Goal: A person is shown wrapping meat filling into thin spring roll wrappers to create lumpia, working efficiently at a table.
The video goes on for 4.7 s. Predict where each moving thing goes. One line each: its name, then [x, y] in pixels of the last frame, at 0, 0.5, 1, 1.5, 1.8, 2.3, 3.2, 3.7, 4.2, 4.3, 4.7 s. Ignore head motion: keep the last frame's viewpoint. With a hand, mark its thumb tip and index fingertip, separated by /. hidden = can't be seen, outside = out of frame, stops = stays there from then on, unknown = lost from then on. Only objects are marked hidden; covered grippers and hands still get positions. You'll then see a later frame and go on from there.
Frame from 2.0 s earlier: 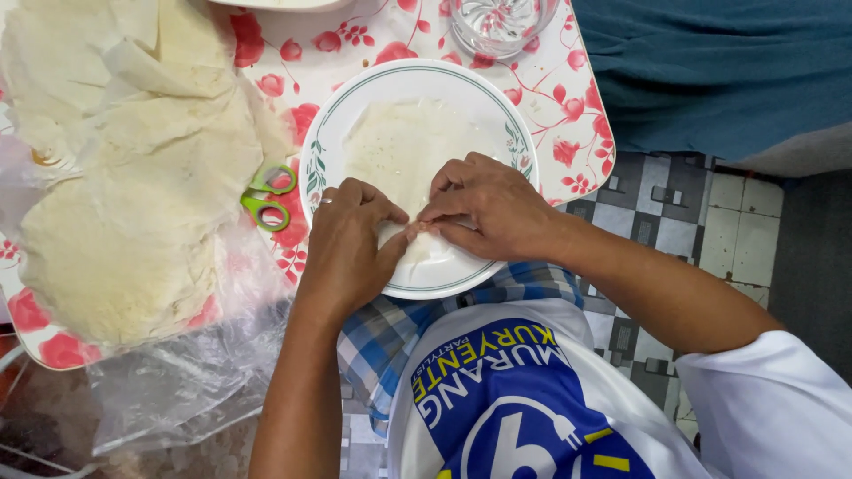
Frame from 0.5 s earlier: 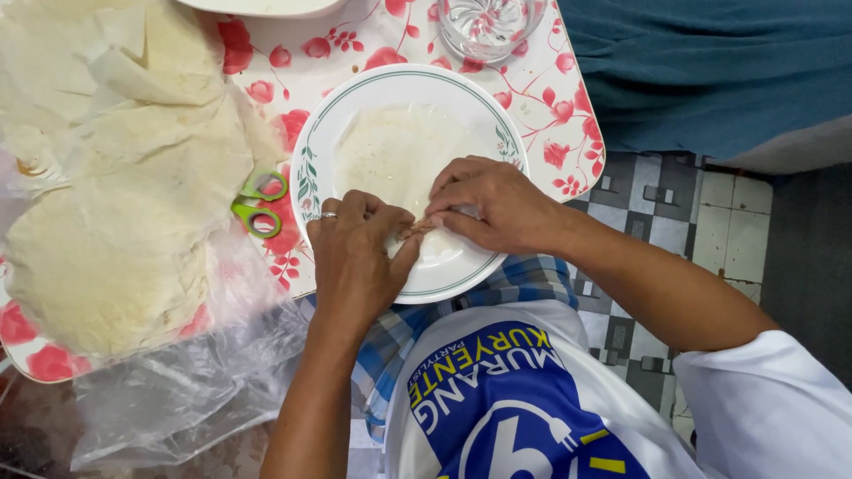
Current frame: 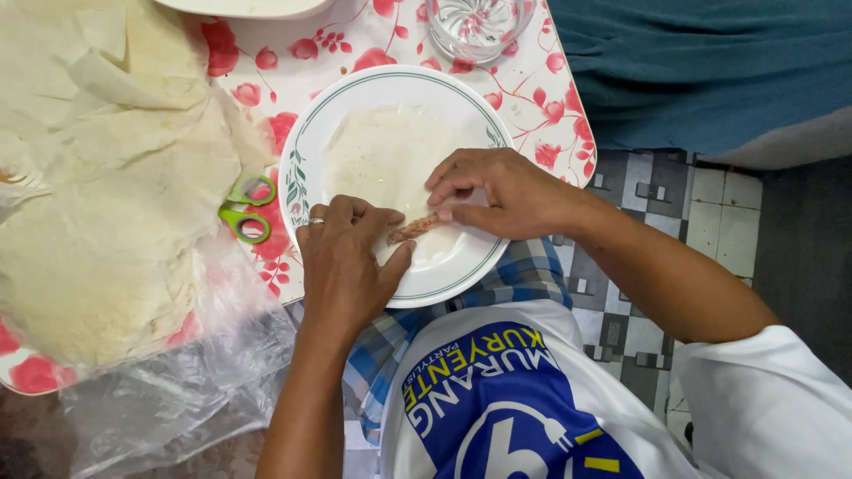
strip of meat filling: [415, 229] [418, 227] [416, 230] [411, 232] [421, 229] [424, 227] [426, 227] [445, 220] [418, 226] stops
left hand: [402, 243]/[399, 223] [402, 241]/[402, 224] [404, 242]/[403, 231] [405, 241]/[404, 230] [407, 242]/[401, 229] [406, 243]/[403, 228] [406, 241]/[402, 220] [430, 234]/[447, 212] [404, 237]/[413, 200] [406, 239]/[411, 201] [400, 241]/[400, 209]
right hand: [441, 209]/[435, 209] [442, 218]/[438, 217] [438, 213]/[436, 217] [433, 225]/[433, 219] [442, 200]/[438, 205] [453, 216]/[442, 211] [462, 181]/[444, 194] [468, 175]/[445, 189] [463, 176]/[439, 188] [462, 179]/[440, 188] [461, 202]/[439, 202]

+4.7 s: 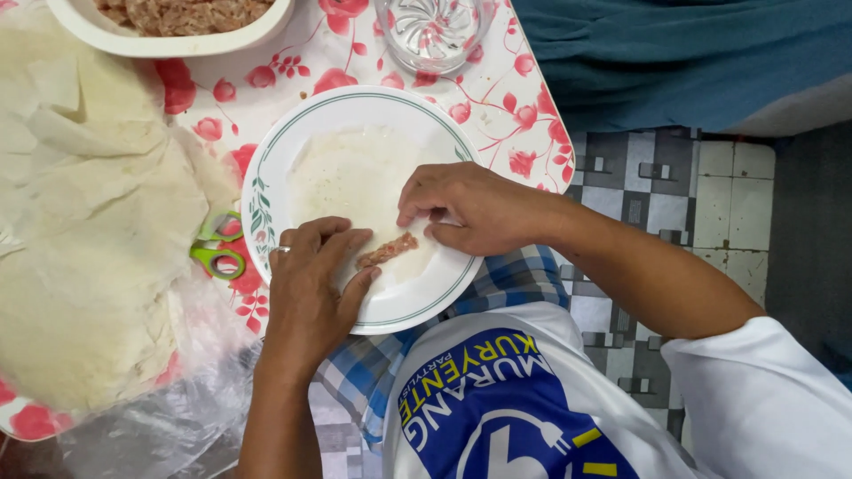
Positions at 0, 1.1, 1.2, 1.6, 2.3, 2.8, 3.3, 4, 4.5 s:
left hand: [370, 269]/[369, 236] [346, 265]/[351, 241] [331, 263]/[344, 238] [319, 273]/[332, 246] [344, 312]/[338, 283] [355, 306]/[350, 294] [354, 306]/[348, 291] [365, 299]/[355, 285] [362, 292]/[364, 291]
right hand: [428, 226]/[405, 227] [402, 253]/[397, 247] [403, 252]/[398, 248] [410, 263]/[390, 236] [439, 217]/[419, 201] [439, 252]/[411, 231] [416, 263]/[415, 258] [415, 252]/[412, 246] [409, 268]/[406, 260]

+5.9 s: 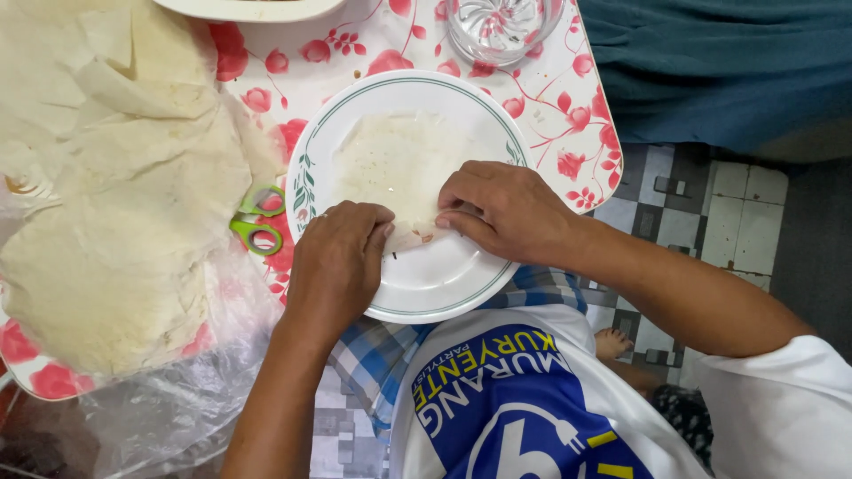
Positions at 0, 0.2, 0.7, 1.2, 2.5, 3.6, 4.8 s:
left hand: [385, 223]/[390, 219] [386, 219]/[389, 213] [385, 218]/[386, 212] [382, 219]/[379, 212] [409, 240]/[414, 228] [408, 240]/[421, 227] [412, 242]/[434, 223]
right hand: [443, 214]/[444, 208] [444, 211]/[444, 206] [438, 233]/[435, 222] [419, 228]/[417, 222] [436, 218]/[419, 217] [436, 237]/[425, 228] [488, 211]/[482, 203]

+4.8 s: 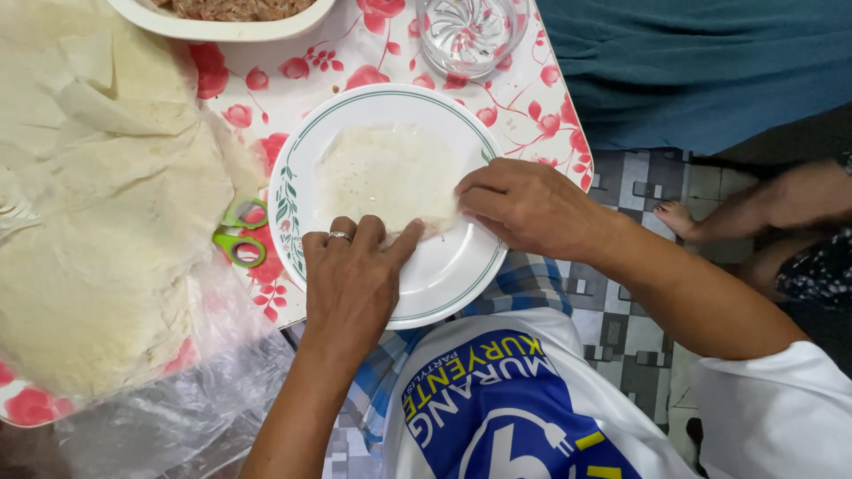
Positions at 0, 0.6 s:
right hand: [466, 215]/[460, 208] [447, 228]/[447, 208]

